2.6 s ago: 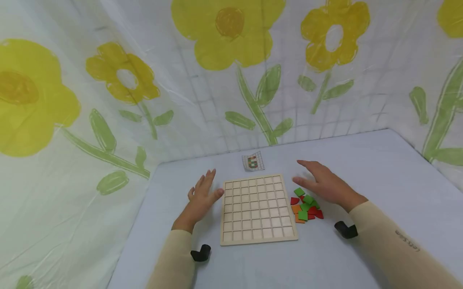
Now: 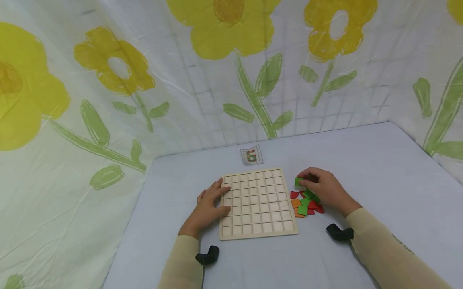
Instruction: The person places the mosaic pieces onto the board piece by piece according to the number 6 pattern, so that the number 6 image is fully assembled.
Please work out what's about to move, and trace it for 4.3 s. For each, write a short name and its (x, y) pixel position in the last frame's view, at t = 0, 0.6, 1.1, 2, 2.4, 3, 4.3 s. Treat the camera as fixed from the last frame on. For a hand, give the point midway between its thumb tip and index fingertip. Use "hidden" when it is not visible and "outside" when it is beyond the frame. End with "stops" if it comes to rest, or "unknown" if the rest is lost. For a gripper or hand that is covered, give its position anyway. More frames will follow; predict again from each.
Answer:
green square tile: (299, 182) (289, 180) (268, 179) (253, 181) stops
right hand: (296, 181) (286, 179) (265, 178) (248, 179) (248, 180) (248, 179) (263, 158)

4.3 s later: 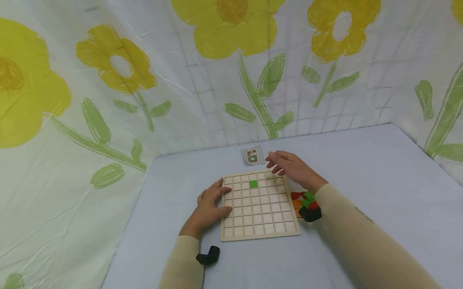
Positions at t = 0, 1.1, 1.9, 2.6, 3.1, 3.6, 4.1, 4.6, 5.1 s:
red quarter-circle tile: (295, 196) (295, 196) (295, 196) (294, 194) (294, 192) (297, 189) (294, 186) (287, 187) (273, 184)
right hand: (264, 158) (288, 170) (289, 192) (289, 194) (289, 190) (292, 185) (291, 182) (284, 183) (270, 181)

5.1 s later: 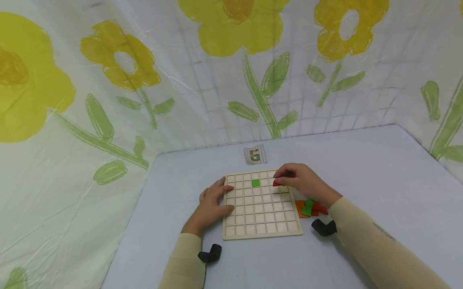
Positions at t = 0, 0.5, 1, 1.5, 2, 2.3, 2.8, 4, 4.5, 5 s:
red quarter-circle tile: (276, 183) (259, 181) (252, 179) (248, 184) stops
right hand: (273, 180) (256, 179) (248, 176) (244, 180) (243, 180) (242, 179) (241, 175) (268, 162) (287, 164) (296, 174)

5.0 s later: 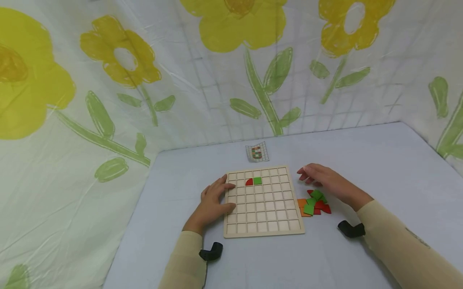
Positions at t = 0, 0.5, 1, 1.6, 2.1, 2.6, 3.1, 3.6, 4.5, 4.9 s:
red quarter-circle tile: (310, 192) (310, 192) (310, 192) (310, 192) (306, 195) (304, 194) (306, 189) (306, 184) (297, 179) (287, 173)
right hand: (299, 172) (305, 186) (308, 190) (307, 194) (303, 195) (302, 196) (303, 190) (303, 186) (294, 178) (283, 172)

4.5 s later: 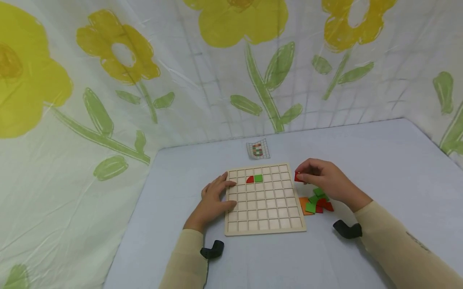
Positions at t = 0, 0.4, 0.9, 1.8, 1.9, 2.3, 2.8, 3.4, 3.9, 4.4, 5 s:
red quarter-circle tile: (299, 177) (288, 171) (275, 166) (266, 176) stops
right hand: (295, 176) (285, 170) (272, 166) (266, 176) (266, 176) (266, 175) (263, 177) (261, 179) (261, 178) (261, 180) (264, 174)

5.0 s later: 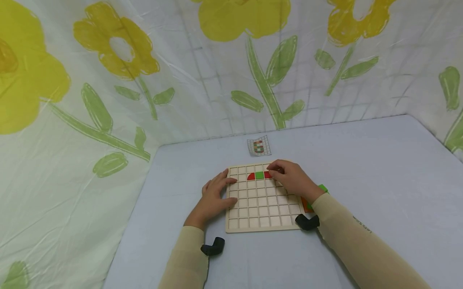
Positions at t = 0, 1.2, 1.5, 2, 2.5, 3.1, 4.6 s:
right hand: (265, 171) (273, 150) (278, 148) (289, 151) (303, 160) (312, 168) (316, 187)

